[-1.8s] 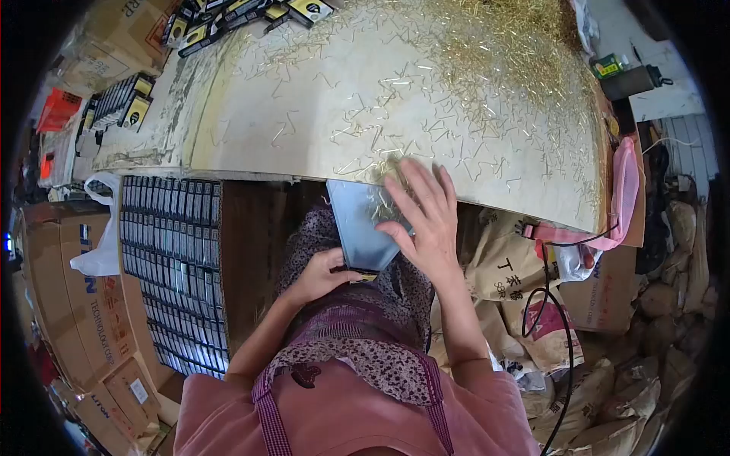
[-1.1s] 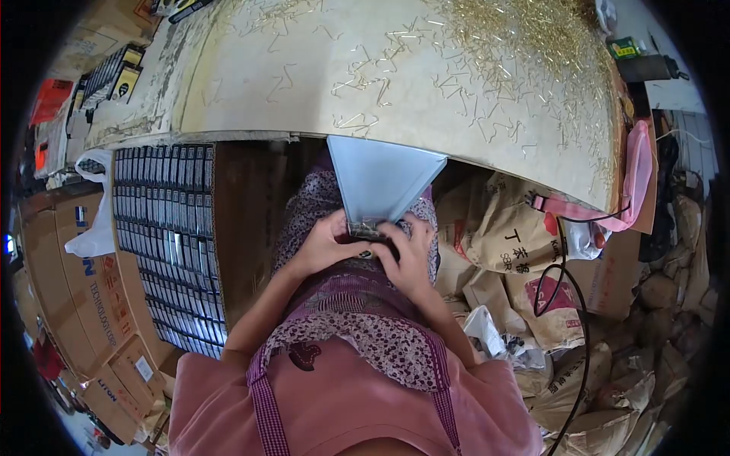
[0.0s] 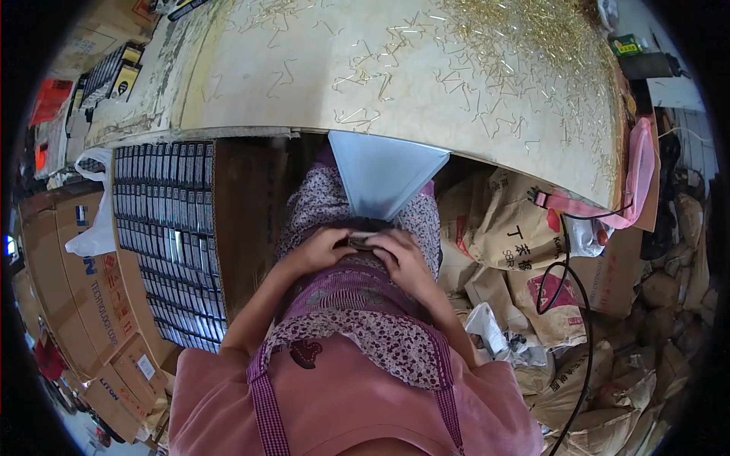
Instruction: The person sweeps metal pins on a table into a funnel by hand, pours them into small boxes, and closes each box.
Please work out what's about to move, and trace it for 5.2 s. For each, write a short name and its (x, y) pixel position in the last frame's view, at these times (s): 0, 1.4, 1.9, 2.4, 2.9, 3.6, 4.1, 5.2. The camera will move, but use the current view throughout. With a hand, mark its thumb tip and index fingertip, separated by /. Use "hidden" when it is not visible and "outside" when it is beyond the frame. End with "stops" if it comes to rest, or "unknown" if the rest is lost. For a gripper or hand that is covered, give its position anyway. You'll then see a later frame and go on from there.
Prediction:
small black and yellow box: (363, 239) (239, 112) (131, 50) stops
small black and yellow box: hidden hidden hidden outside outside (338, 217) (360, 231) (366, 233)
left hand: (367, 261)/(382, 238) (259, 146)/(249, 131) outside outside outside (358, 220)/(362, 191) (378, 240)/(387, 215) (384, 230)/(388, 216)
right hand: (396, 256)/(391, 241) (470, 204)/(466, 189) (506, 61)/(517, 39) (435, 100)/(439, 72) (381, 85)/(389, 54) (386, 139)/(395, 90) (356, 119)/(397, 63) (447, 139)/(453, 104)

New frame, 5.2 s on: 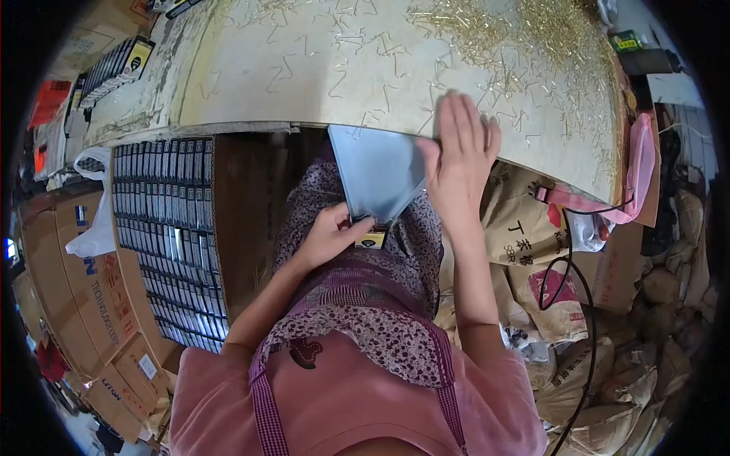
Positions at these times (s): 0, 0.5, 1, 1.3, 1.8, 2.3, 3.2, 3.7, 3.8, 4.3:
small black and yellow box: (370, 237) (369, 239) (366, 239) (363, 237) (366, 246) (367, 251) (364, 251) stops
left hand: (388, 234)/(391, 221) (389, 216)/(393, 215) (380, 220)/(388, 215) (376, 236)/(387, 222) (368, 261)/(374, 249) (374, 258)/(379, 230) (370, 257)/(373, 220) (370, 254)/(369, 211) stops
right hand: (449, 144)/(455, 108) (388, 136)/(396, 98) (414, 223)/(419, 199) (390, 246)/(386, 229) (399, 257)/(392, 239) (406, 253)/(400, 234) (400, 258)/(397, 235) (407, 243)/(408, 219) (400, 253)/(398, 232) (394, 250)/(390, 233)

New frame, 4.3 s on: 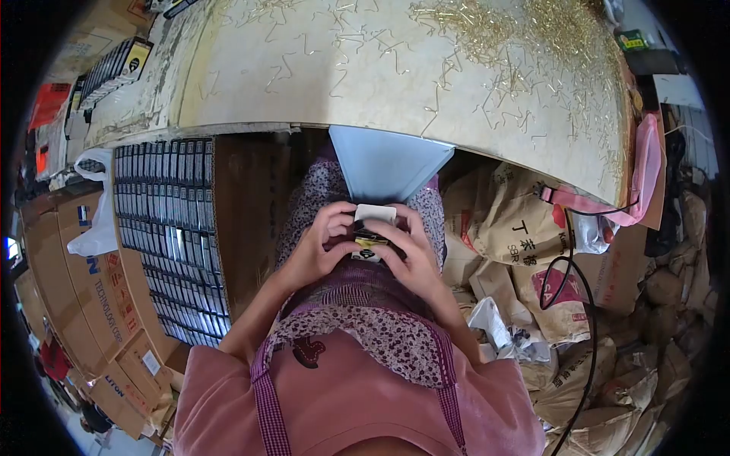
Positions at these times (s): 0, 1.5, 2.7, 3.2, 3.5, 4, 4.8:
small black and yellow box: (368, 244) (161, 77) (136, 68) stops
small black and yellow box: hidden hidden (267, 121) (356, 220) (372, 230) (374, 239) (372, 237)
left hand: (376, 252)/(375, 205) (181, 73)/(165, 66) (265, 129)/(247, 93) (368, 217)/(369, 196) (387, 237)/(395, 215) (395, 243)/(399, 213) (389, 220)/(397, 208)
right hand: (401, 245)/(397, 228) (484, 143)/(481, 121) (453, 71)/(441, 44) (469, 124)/(439, 96) (458, 148)/(450, 115) (420, 204)/(428, 177) (425, 156)/(451, 118)

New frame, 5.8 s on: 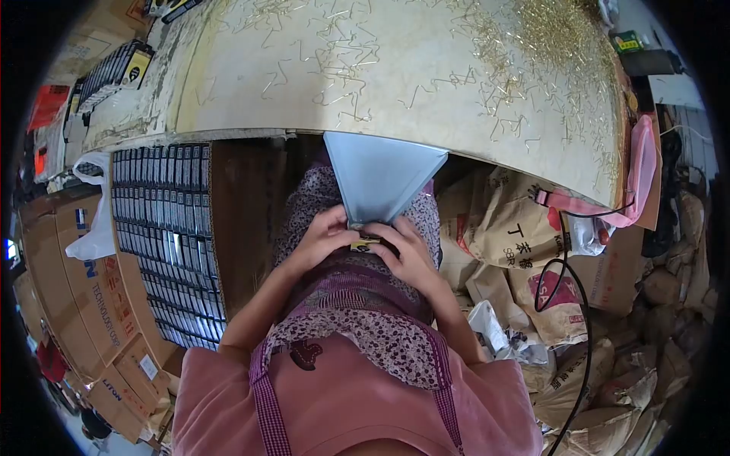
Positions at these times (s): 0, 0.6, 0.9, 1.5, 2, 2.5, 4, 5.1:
small black and yellow box: (364, 243) (370, 243) (370, 241) (368, 253) (376, 255) (346, 217) (147, 72) (147, 72)
small black and yellow box: hidden hidden hidden hidden outside outside (353, 226) (366, 240)
left hand: (380, 233)/(388, 225) (374, 255)/(382, 234) (376, 252)/(384, 228) (377, 254)/(386, 236) (392, 262)/(391, 230) (349, 219)/(343, 197) (369, 228)/(375, 201) (378, 216)/(382, 212)
right hand: (397, 247)/(393, 234) (405, 252)/(400, 231) (396, 256)/(390, 238) (403, 246)/(399, 230) (415, 247)/(409, 240) (422, 223)/(415, 204) (377, 129)/(383, 89) (414, 230)/(416, 213)

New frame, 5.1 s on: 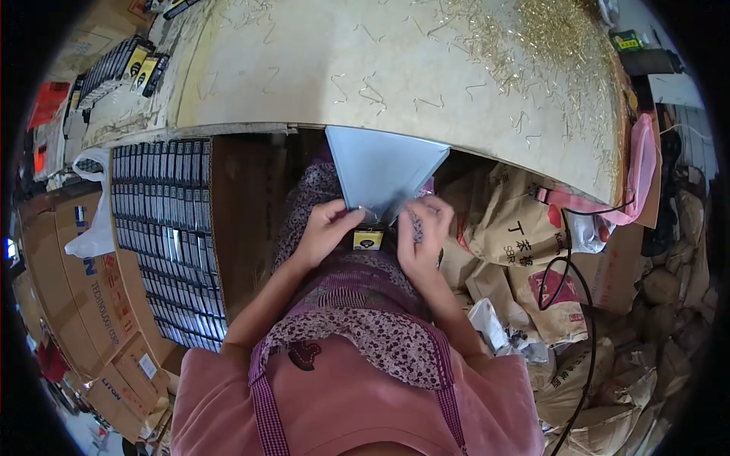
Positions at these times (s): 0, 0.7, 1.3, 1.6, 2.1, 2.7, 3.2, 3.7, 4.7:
small black and yellow box: (367, 237) (368, 240) (378, 234) (381, 240) (397, 253) (373, 204) (155, 95) (139, 75) (139, 75)
small black and yellow box: outside outside outside outside outside outside outside outside (354, 223)
left hand: (379, 213)/(383, 210) (381, 223)/(388, 210) (387, 238)/(402, 209) (383, 249)/(391, 224) (407, 256)/(415, 233) (385, 211)/(382, 187) (191, 72)/(170, 79) outside (377, 228)/(378, 203)
right hand: (415, 227)/(417, 210) (367, 121)/(372, 86) (412, 240)/(412, 228) (421, 248)/(416, 235) (436, 241)/(428, 228) (458, 230)/(454, 213) (487, 48)/(490, 21) (491, 87)/(468, 58) (420, 136)/(422, 108)

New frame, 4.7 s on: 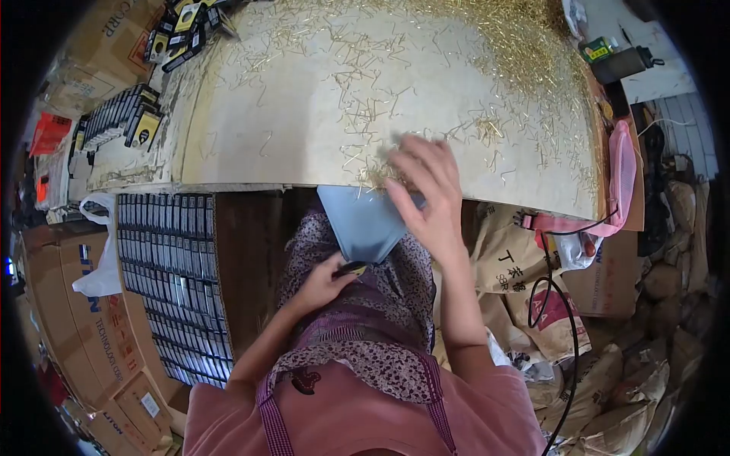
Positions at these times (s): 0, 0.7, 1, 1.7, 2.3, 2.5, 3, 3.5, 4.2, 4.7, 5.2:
small black and yellow box: (351, 269) (366, 285) (365, 283) (363, 284) (360, 283) (359, 283) (363, 297) (374, 295) (157, 143) (155, 132) (155, 132)
small black and yellow box: hidden hidden hidden hidden hidden hidden hidden hidden (191, 63) (220, 23) (292, 263)
left hand: (374, 273)/(373, 250) (380, 275)/(383, 265) (374, 261)/(380, 256) (376, 267)/(383, 258) (374, 276)/(382, 263) (372, 289)/(380, 274) (371, 296)/(380, 279) (387, 298)/(392, 279) (183, 136)/(161, 126) (253, 28)/(258, 6) (305, 256)/(310, 227)
right hand: (408, 185)/(408, 159) (397, 241)/(400, 220) (407, 271)/(411, 254) (392, 282)/(394, 270) (391, 281)/(391, 263) (393, 287)/(390, 269) (405, 293)/(396, 282) (408, 283)/(403, 267) (397, 158)/(417, 100) (378, 77)/(391, 50) (433, 151)/(428, 113)

